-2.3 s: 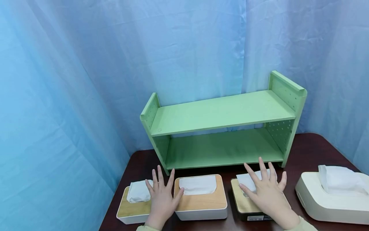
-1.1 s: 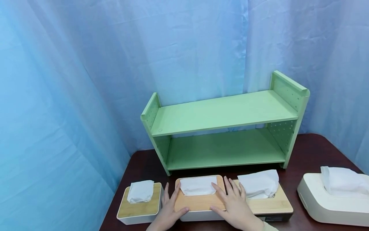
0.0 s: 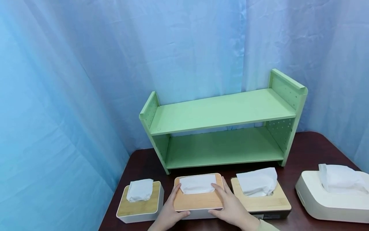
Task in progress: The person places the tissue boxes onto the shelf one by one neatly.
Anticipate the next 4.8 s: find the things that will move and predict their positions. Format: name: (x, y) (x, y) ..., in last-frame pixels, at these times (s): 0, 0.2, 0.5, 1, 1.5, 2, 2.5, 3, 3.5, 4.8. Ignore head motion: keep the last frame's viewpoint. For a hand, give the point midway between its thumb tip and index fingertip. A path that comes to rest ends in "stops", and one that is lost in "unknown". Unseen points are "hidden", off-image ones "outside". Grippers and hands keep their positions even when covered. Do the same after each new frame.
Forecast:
white tissue box with orange wood lid: (199, 194) (199, 194) (199, 194) (197, 174) (200, 164) (199, 164) (199, 160) (197, 156) (196, 155) (195, 152)
left hand: (189, 193) (189, 194) (190, 193) (188, 176) (191, 166) (191, 165) (188, 160) (185, 156) (184, 157) (192, 171)
right hand: (212, 196) (212, 196) (212, 196) (212, 177) (214, 166) (213, 164) (212, 160) (210, 154) (213, 153) (213, 170)

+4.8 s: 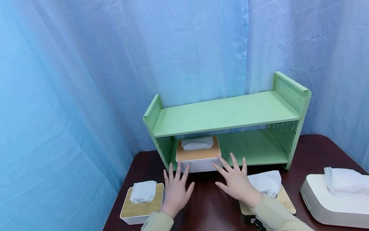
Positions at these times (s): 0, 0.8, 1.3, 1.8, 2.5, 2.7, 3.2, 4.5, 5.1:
white tissue box with orange wood lid: (198, 154) (197, 148) stops
left hand: (195, 173) (193, 163) (193, 161) (193, 161) (203, 169) (207, 172) (215, 176) (246, 195) (251, 200)
right hand: (216, 172) (213, 163) (212, 160) (213, 161) (221, 166) (224, 171) (240, 177) (275, 191) (273, 199)

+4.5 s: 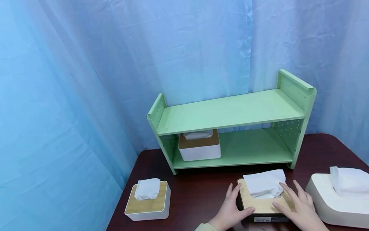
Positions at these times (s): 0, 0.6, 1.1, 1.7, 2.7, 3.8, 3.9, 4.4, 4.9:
black tissue box with pale wood lid: (268, 198) (267, 198) (265, 198) (261, 196) (254, 177) (252, 167) (252, 166) (252, 161) (252, 157)
left hand: (249, 194) (254, 198) (252, 199) (248, 199) (242, 180) (242, 170) (242, 169) (241, 163) (241, 158)
right hand: (279, 190) (276, 198) (275, 200) (271, 198) (264, 180) (262, 170) (262, 169) (262, 161) (263, 156)

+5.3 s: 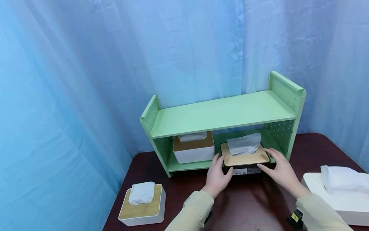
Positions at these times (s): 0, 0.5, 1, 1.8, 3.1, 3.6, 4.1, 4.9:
black tissue box with pale wood lid: (246, 157) (246, 157) (245, 155) (245, 147) stops
left hand: (232, 160) (239, 177) (239, 179) (241, 167) unknown
right hand: (262, 156) (260, 175) (259, 175) (257, 162) (255, 165) (253, 172) (251, 178) (253, 186)

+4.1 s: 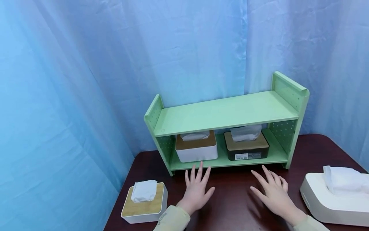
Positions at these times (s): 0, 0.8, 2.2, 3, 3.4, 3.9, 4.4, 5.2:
white tissue box with yellow bamboo lid: (145, 202) (145, 202) (153, 201) (172, 201) (185, 200) (197, 198) (202, 197) (206, 197)
left hand: (215, 175) (161, 186) (152, 201) (171, 201) (184, 200) (197, 198) stops
right hand: (253, 177) (255, 186) (214, 190) (208, 197) (205, 201) (208, 200) (213, 198) (218, 200)

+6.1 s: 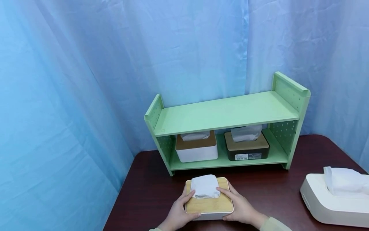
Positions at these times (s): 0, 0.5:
white tissue box with yellow bamboo lid: (209, 198) (204, 181)
left hand: (201, 199) (194, 186)
right hand: (221, 202) (218, 186)

